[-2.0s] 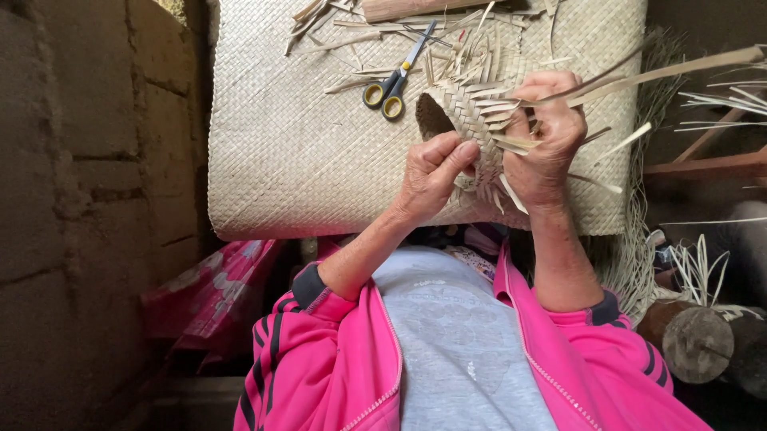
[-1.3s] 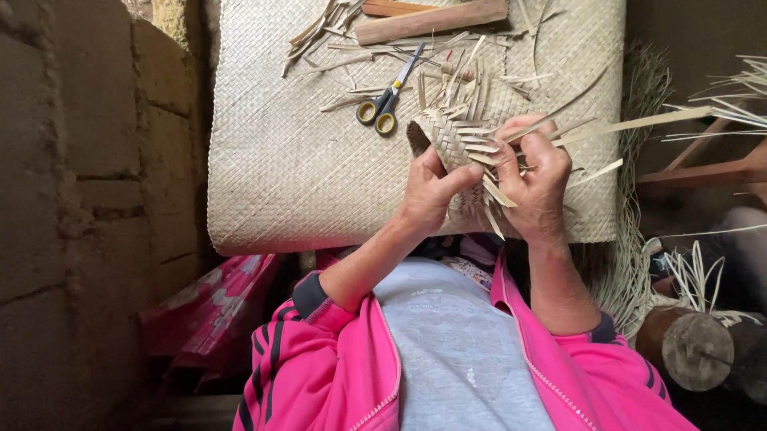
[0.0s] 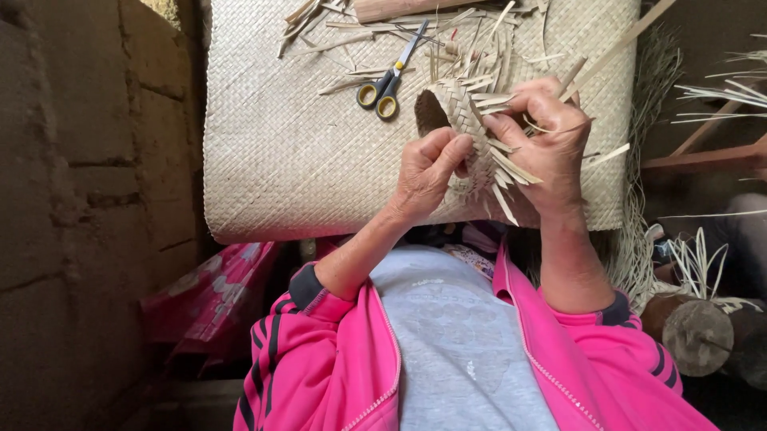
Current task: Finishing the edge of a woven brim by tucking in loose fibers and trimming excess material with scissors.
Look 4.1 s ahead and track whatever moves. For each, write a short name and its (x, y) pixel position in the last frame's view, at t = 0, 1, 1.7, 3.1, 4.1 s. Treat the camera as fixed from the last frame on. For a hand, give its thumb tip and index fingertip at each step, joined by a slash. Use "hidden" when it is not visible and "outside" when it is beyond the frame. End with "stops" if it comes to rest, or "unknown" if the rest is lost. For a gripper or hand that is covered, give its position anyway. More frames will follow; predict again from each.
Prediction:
bunch of loose palm strips: (563, 96) (570, 117) (574, 130) (555, 110) (553, 122)
left hand: (467, 139)/(465, 164) (484, 161)/(471, 166) (478, 127)/(481, 130) (468, 167)/(460, 176) (465, 129)/(464, 145)
right hand: (484, 111)/(500, 117) (499, 118)/(507, 123) (514, 136)/(509, 124) (497, 124)/(507, 127) (504, 137)/(493, 122)

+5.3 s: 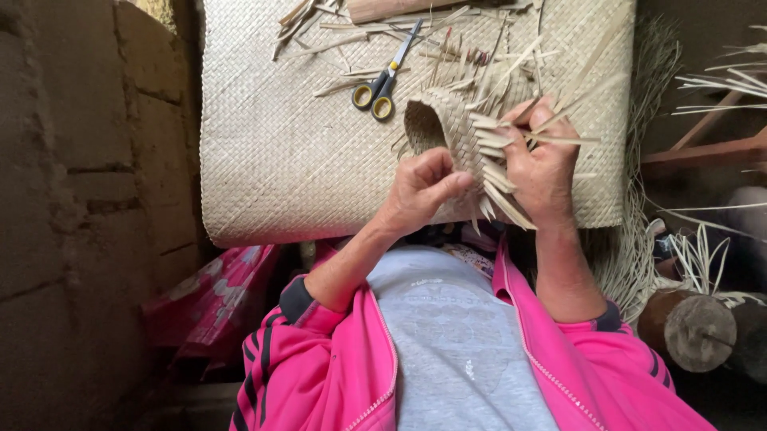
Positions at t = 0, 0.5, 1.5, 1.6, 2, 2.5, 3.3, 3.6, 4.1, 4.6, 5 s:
bunch of loose palm strips: (545, 125) (541, 141) (549, 134) (544, 137) (548, 134) (554, 126) (548, 152) (554, 146) (551, 126) (539, 131) (550, 116)
left hand: (471, 177)/(456, 184) (490, 150)/(477, 138) (465, 142)/(460, 160) (466, 147)/(458, 164) (459, 149)/(454, 168) (464, 172)/(452, 177) (460, 126)/(465, 130) (469, 138)/(472, 147) (469, 122)/(474, 143) (468, 141)/(465, 161) (467, 166)/(453, 175)
right hand: (495, 119)/(504, 124) (493, 134)/(498, 143) (476, 128)/(489, 123) (474, 123)/(488, 126) (487, 108)/(496, 116) (498, 112)/(502, 117) (490, 124)/(494, 125) (510, 134)/(508, 93) (483, 122)/(493, 121) (490, 104)/(498, 117) (487, 111)/(498, 119)

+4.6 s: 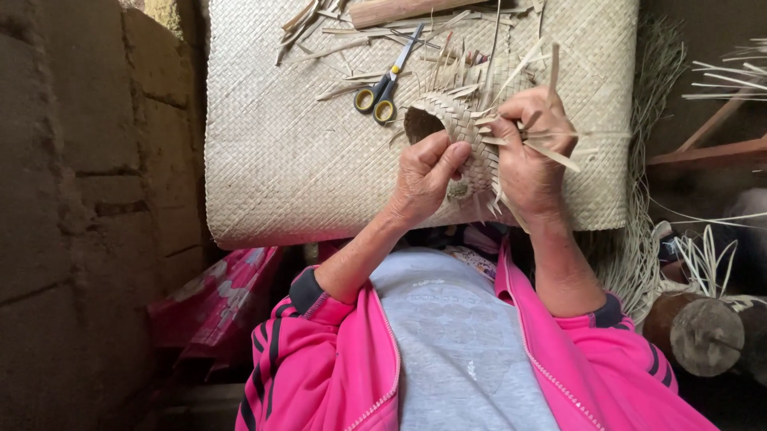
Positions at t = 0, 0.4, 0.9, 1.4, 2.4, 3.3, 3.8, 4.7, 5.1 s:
bunch of loose palm strips: (539, 134) (550, 119) (549, 138) (547, 131) (545, 119) (550, 142) (534, 113) (555, 120) (544, 141)
left hand: (468, 144)/(466, 164) (467, 169)/(454, 178) (462, 131)/(459, 133) (455, 129)/(465, 143) (468, 171)/(459, 183) (471, 128)/(470, 135) (467, 144)/(463, 157) (474, 166)/(467, 169) (473, 148)/(464, 145)
right hand: (490, 108)/(498, 121) (488, 114)/(498, 122) (491, 125)/(496, 128) (475, 128)/(487, 128) (496, 106)/(499, 117) (496, 132)/(504, 110) (481, 108)/(496, 117) (493, 110)/(498, 124) (498, 131)/(497, 143)

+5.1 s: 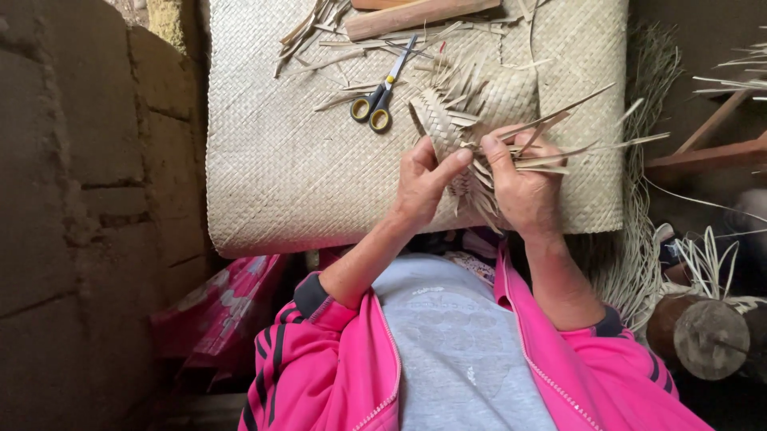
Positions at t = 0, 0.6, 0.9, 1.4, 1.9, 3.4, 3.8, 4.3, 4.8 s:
bunch of loose palm strips: (537, 146) (535, 151) (533, 136) (526, 123) (517, 117) (537, 152) (522, 132) (489, 106) (522, 97)
left hand: (468, 154)/(459, 151) (473, 128)/(458, 118) (477, 132)/(473, 132) (460, 140)/(463, 153) (466, 150)/(453, 172) (456, 125)/(459, 128) (454, 119)/(459, 129) (457, 146)/(448, 170) (471, 167)/(456, 177)
right hand: (492, 137)/(491, 149) (490, 138)/(489, 146) (508, 128)/(497, 108) (480, 121)/(489, 120) (486, 109)/(489, 110) (498, 142)/(501, 145) (465, 146)/(472, 132) (455, 104)/(493, 116) (493, 94)/(512, 97)

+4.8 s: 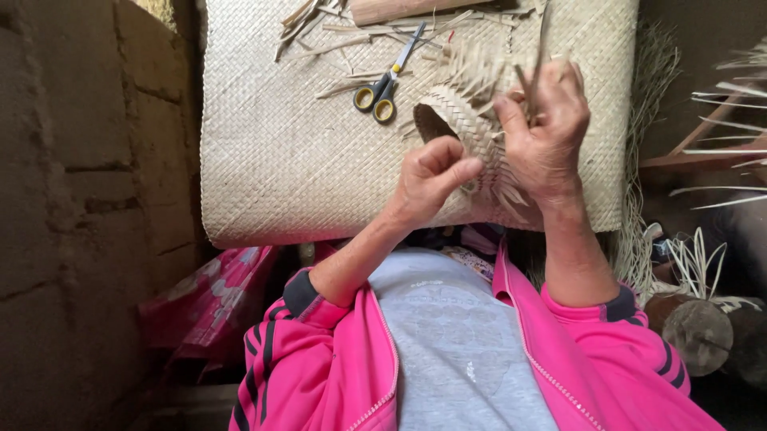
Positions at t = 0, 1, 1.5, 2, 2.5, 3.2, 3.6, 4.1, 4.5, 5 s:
small woven palm piece with fringed brim: (470, 129) (470, 151) (470, 149) (472, 151) (473, 151) (464, 144) (463, 145) (468, 143) (464, 143) (470, 147)
bunch of loose palm strips: (533, 93) (546, 156) (549, 163) (540, 151) (539, 146) (533, 149) (536, 149) (544, 147) (545, 149) (544, 156)
left hand: (478, 163)/(462, 174) (466, 126)/(470, 139) (468, 124)/(469, 145) (479, 120)/(466, 156) (481, 120)/(465, 157) (487, 153)/(480, 139) (494, 172)/(479, 144) (466, 133)/(473, 142) (478, 160)/(473, 150) (468, 134)/(479, 147)
right hand: (503, 89)/(523, 93) (510, 148)/(518, 116) (500, 142)/(490, 137) (483, 151)/(490, 144) (488, 150)/(494, 147) (486, 143)/(481, 146) (489, 140)/(482, 145) (493, 139)/(485, 142) (488, 146)/(485, 146) (486, 159)/(486, 153)

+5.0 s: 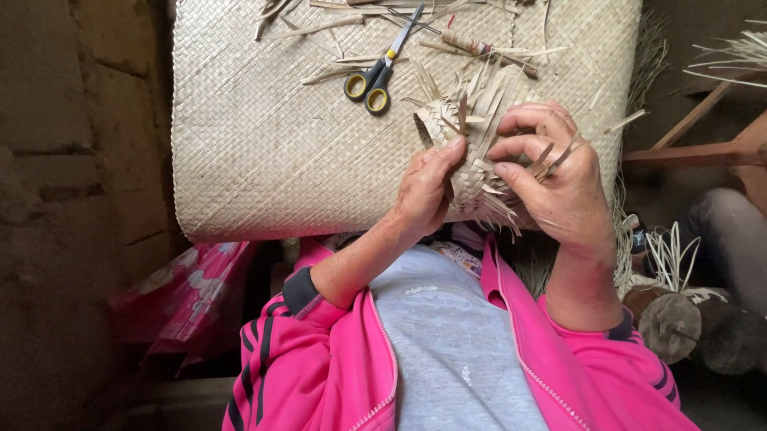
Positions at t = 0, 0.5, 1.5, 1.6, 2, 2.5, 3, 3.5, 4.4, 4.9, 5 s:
bunch of loose palm strips: (551, 163) (548, 180) (569, 135) (572, 134) (554, 156) (546, 154) (551, 139) (533, 124) (549, 151) (539, 133) (540, 125)
left hand: (470, 133)/(481, 148) (474, 120)/(485, 154) (488, 160)/(476, 142) (472, 153)/(473, 137) (461, 145)/(475, 130) (463, 144)/(478, 130) (470, 145)/(479, 155) (472, 142)/(475, 169) (478, 114)/(479, 120) (461, 129)/(474, 142) (480, 152)/(470, 177)
right hand: (490, 162)/(490, 156) (483, 168)/(484, 166) (510, 130)/(523, 120) (512, 133)/(529, 118) (503, 139)/(492, 138) (480, 151)/(491, 146) (483, 140)/(502, 144) (496, 122)/(515, 129) (504, 145)/(515, 146) (492, 129)/(504, 131) (494, 123)/(508, 128)

